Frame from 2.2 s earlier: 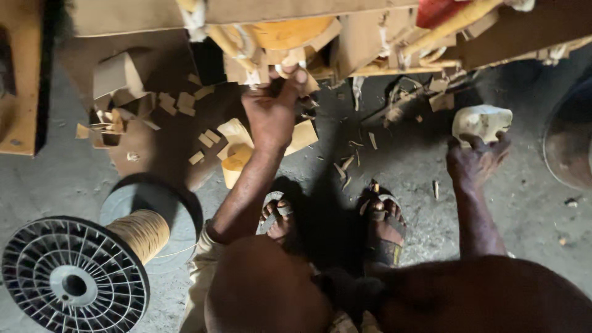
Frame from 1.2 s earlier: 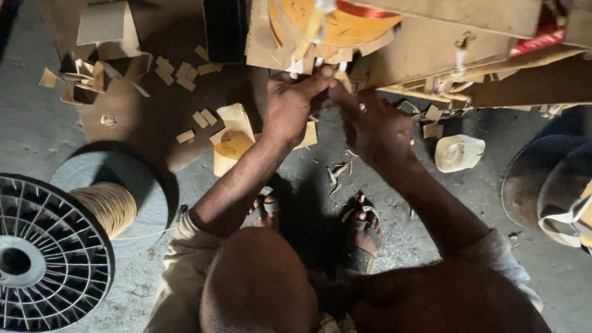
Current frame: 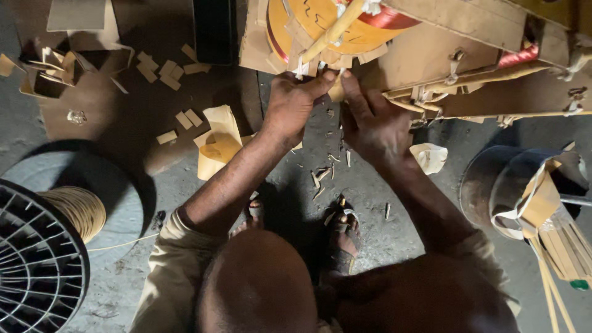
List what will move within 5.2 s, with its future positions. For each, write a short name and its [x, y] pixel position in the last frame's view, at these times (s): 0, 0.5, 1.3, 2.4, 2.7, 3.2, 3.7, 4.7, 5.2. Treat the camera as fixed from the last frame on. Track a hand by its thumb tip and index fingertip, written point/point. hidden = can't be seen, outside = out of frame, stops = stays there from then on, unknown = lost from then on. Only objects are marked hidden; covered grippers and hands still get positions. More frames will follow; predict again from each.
small tan paper wrapping piece: [337, 90] [340, 87] [349, 74] [330, 83] [330, 83] [331, 82] [331, 81] [325, 78] [335, 80]
left hand: [332, 75]/[333, 70] [334, 76]/[336, 69] [341, 84]/[339, 77] [328, 102]/[319, 85] [334, 82]/[331, 67] [325, 81]/[329, 80] [335, 93]/[334, 81] [314, 103]/[321, 85] [333, 100]/[336, 78]
right hand: [346, 108]/[347, 80] [359, 98]/[341, 80] [347, 105]/[356, 100] [366, 116]/[349, 113] [364, 112]/[357, 93] [345, 85]/[341, 69] [348, 84]/[342, 75] [335, 84]/[333, 51] [343, 93]/[350, 76]

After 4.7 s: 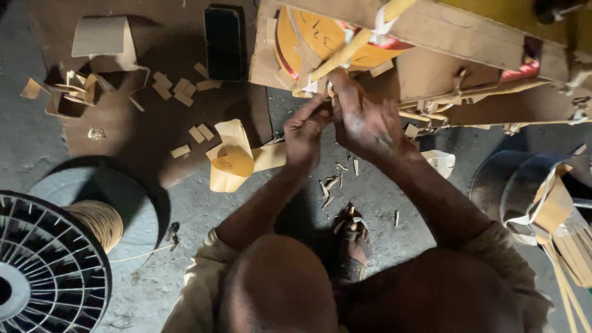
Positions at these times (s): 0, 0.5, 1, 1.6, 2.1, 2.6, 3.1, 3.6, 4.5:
long tan paper strip: [234, 157] [234, 157] [234, 157] [234, 157] [234, 157] [234, 157] [234, 157] [234, 157] [303, 174]
left hand: [320, 115]/[327, 98] [339, 111]/[341, 91] [327, 118]/[331, 95] [335, 97]/[334, 91] [318, 115]/[328, 96] [333, 117]/[331, 97] [338, 103]/[337, 93] [311, 116]/[313, 128] [289, 205]/[291, 199]
right hand: [341, 97]/[339, 67] [349, 107]/[356, 91] [346, 99]/[340, 90] [368, 114]/[374, 95] [351, 99]/[349, 90] [350, 99]/[346, 84] [361, 151]/[368, 141] [312, 193]/[313, 177] [319, 218]/[307, 186]

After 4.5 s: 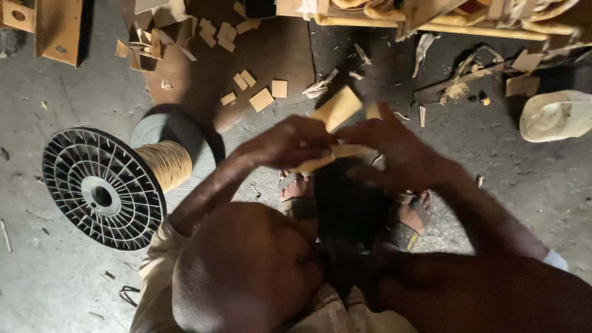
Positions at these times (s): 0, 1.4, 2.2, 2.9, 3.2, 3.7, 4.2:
long tan paper strip: [331, 118] [242, 83] [211, 80] stops
short torn tan paper strip: [347, 151] [430, 123] [393, 139] [404, 160] [407, 157] [406, 150] [369, 145]
left hand: [326, 153]/[330, 148] [260, 75]/[230, 32] [336, 126]/[334, 120] [316, 140]/[332, 144] [324, 139]/[338, 144] [328, 133]/[339, 136] [302, 128]/[292, 120]
right hand: [358, 170]/[345, 133] [466, 126]/[478, 112] [460, 144]/[452, 143] [490, 181]/[487, 176] [489, 176]/[490, 177] [490, 166]/[485, 169] [428, 155]/[448, 155]

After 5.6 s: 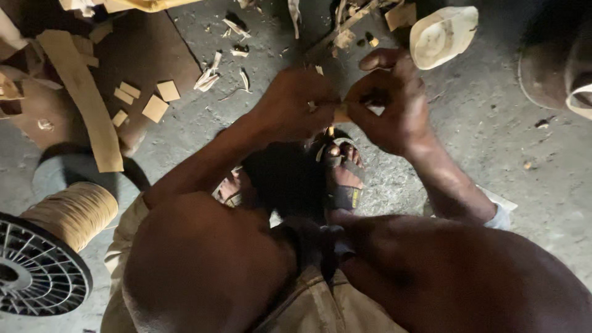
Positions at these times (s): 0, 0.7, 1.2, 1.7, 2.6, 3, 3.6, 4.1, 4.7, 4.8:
short torn tan paper strip: [340, 113] [247, 119] [268, 146] [225, 74] [233, 138] [205, 54] outside outside outside outside
left hand: [323, 112]/[320, 105] [331, 145]/[321, 142] [274, 94]/[276, 99] [224, 71]/[231, 63] [226, 113]/[239, 91] [197, 64]/[188, 42] outside outside outside outside
right hand: [353, 101]/[375, 62] [368, 125]/[364, 105] [419, 71]/[432, 52] [396, 60]/[418, 37] [242, 85]/[215, 81] [222, 83]/[181, 0] outside outside outside outside

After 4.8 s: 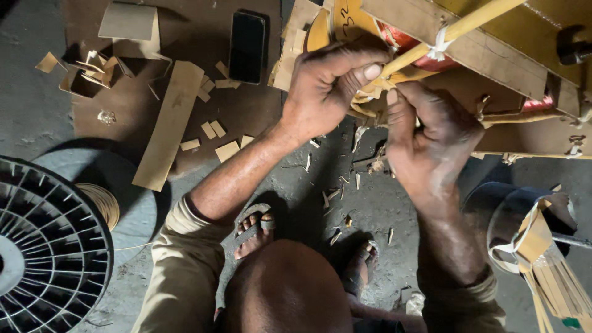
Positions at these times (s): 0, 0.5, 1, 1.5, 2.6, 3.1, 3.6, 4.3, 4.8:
short torn tan paper strip: [381, 85] [395, 102] [406, 102] [345, 105] outside hidden hidden [358, 93] [390, 94]
left hand: [375, 70]/[382, 55] [361, 76]/[366, 47] [386, 70]/[382, 57] [358, 89]/[362, 66] [315, 62]/[317, 62] [329, 109]/[297, 43] [337, 94]/[323, 33] [323, 81]/[332, 43] [342, 83]/[341, 65]
right hand: [392, 96]/[395, 89] [381, 113]/[400, 92] [402, 116]/[408, 117] [343, 133]/[352, 115] [335, 79]/[344, 64] [333, 70]/[345, 66] [360, 94]/[398, 76] [364, 102]/[394, 85] [393, 101]/[439, 83]

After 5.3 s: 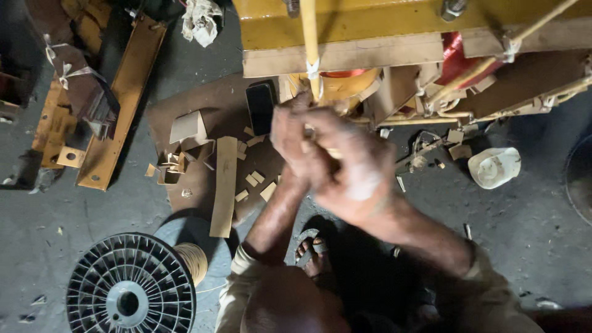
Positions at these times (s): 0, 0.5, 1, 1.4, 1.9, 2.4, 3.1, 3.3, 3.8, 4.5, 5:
short torn tan paper strip: [319, 143] [242, 85] [299, 94] [303, 95] [308, 97] [313, 99] [348, 110] [351, 124] [322, 147] [268, 117] [277, 92]
left hand: [326, 113]/[307, 95] [296, 101]/[296, 98] [273, 109]/[268, 103] [324, 140]/[264, 85] [310, 117]/[279, 80] [297, 105]/[273, 74] [301, 108]/[281, 86] [304, 108]/[295, 98] [309, 120]/[297, 100] [299, 105]/[304, 104] [281, 112]/[271, 104]
right hand: [303, 137]/[308, 114] [321, 115]/[324, 95] [300, 97]/[308, 96] [302, 112]/[307, 96] [286, 141]/[306, 96] [323, 123]/[339, 100] [324, 105]/[327, 98] [324, 114]/[327, 104] [304, 131]/[312, 116] [321, 116]/[321, 101] [309, 97]/[316, 87]

